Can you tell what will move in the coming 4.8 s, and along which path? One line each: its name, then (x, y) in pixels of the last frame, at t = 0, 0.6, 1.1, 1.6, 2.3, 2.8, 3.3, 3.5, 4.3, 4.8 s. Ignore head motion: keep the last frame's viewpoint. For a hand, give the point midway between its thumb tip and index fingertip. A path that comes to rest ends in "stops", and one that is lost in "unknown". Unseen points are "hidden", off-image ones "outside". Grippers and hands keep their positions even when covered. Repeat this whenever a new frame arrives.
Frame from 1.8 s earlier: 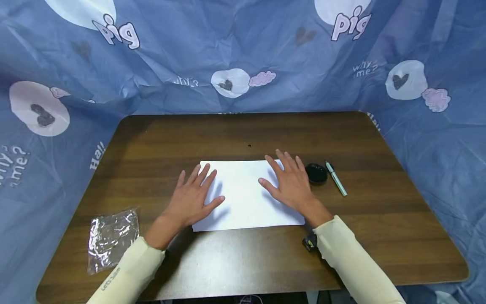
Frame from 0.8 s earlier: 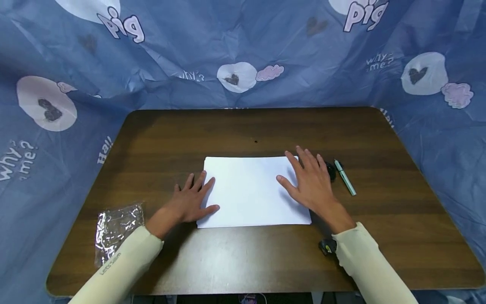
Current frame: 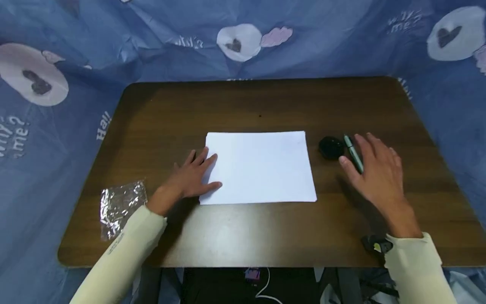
mint green fountain pen: (354, 154) (354, 154) (354, 154) (355, 153) (359, 144) (364, 133) (371, 132) (375, 132) stops
right hand: (341, 149) (362, 151) (360, 160) (353, 162) (358, 154) (365, 143) (371, 137) (378, 135) (375, 134) (375, 131)

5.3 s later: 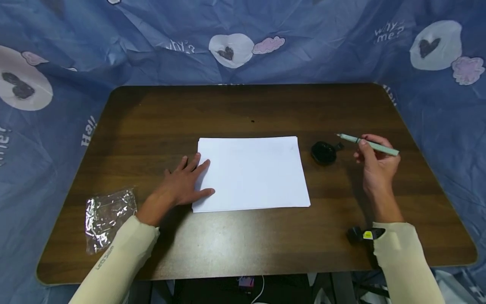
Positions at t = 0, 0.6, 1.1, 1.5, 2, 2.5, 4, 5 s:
mint green fountain pen: (369, 144) (360, 143) (357, 146) (353, 149) (350, 154) (348, 154) stops
right hand: (354, 140) (345, 141) (343, 144) (339, 148) (336, 152) (335, 153) stops

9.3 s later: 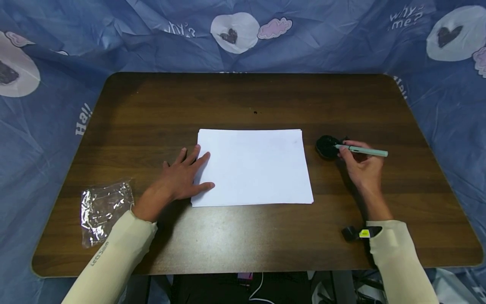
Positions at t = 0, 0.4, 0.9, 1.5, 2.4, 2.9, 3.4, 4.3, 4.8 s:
mint green fountain pen: (361, 150) (360, 152) (355, 155) (355, 156) (355, 157) (355, 157) (350, 156) stops

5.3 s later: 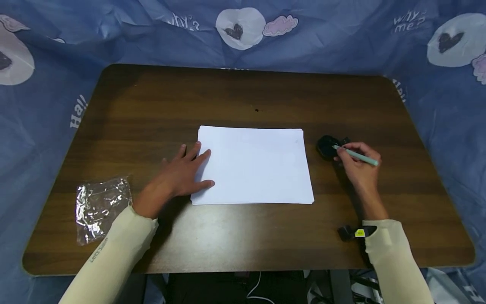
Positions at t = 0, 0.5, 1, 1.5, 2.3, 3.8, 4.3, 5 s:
mint green fountain pen: (355, 155) (350, 152) (345, 149) (335, 146) (320, 143) (292, 147) (282, 145) (269, 145)
right hand: (333, 148) (329, 146) (324, 143) (314, 141) (300, 139) (273, 144) (264, 144) (252, 144)

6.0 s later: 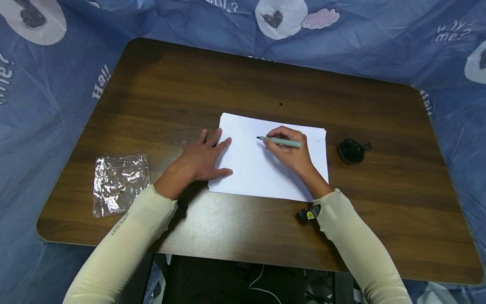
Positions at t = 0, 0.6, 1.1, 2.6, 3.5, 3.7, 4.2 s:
mint green fountain pen: (279, 141) (272, 140) (269, 140) (267, 140) (270, 140) stops
right hand: (263, 140) (256, 140) (253, 140) (252, 141) (254, 141) stops

